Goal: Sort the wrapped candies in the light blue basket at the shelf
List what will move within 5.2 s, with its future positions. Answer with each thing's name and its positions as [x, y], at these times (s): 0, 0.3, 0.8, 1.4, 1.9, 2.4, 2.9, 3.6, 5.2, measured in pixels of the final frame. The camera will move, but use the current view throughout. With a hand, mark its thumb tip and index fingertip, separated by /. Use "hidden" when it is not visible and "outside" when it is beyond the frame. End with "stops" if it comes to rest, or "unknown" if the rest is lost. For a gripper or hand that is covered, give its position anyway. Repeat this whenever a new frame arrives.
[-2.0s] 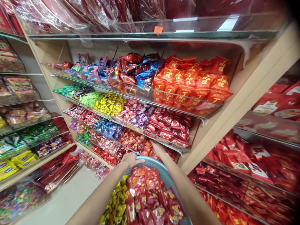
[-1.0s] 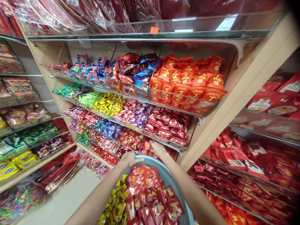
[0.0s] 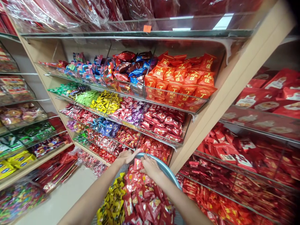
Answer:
handful of red wrapped candies: hidden hidden hidden [148, 148] [149, 150] [146, 147] [144, 148] [145, 147] [149, 166]
right hand: [142, 173]/[141, 162] [148, 182]/[146, 169] [151, 153]/[151, 151] [147, 153]/[151, 153] [147, 155]/[152, 153] [146, 142]/[147, 146] [142, 145]/[144, 147] [146, 142]/[146, 144] [147, 166]/[151, 167]

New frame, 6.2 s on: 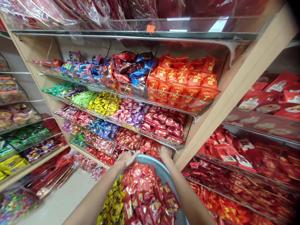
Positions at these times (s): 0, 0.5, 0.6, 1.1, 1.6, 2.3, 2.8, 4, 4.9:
right hand: [158, 147]/[161, 143] [155, 145]/[160, 142] [156, 146]/[160, 142] [155, 149]/[157, 143] [155, 150]/[160, 147] [154, 153]/[158, 146] [150, 146]/[154, 140] [139, 173]/[144, 160] [138, 169]/[143, 159]

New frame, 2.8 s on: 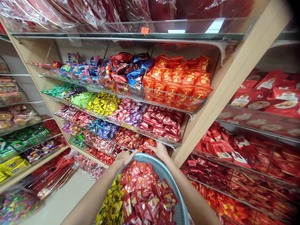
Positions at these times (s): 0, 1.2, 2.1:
right hand: [149, 145]/[152, 139] [138, 171]/[143, 159] [136, 167]/[142, 158]

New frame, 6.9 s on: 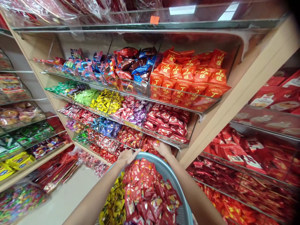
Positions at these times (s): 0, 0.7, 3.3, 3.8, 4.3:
right hand: [153, 144]/[156, 140] [132, 188]/[131, 173] [153, 136]/[154, 131] unknown

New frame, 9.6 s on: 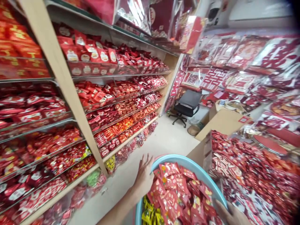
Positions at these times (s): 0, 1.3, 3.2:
light blue plastic basket: [180, 197] [176, 150] [189, 165]
left hand: [151, 174]/[154, 157] [150, 142]/[157, 141] [173, 141]/[171, 140]
right hand: [217, 202]/[220, 206] [203, 155]/[203, 160] outside

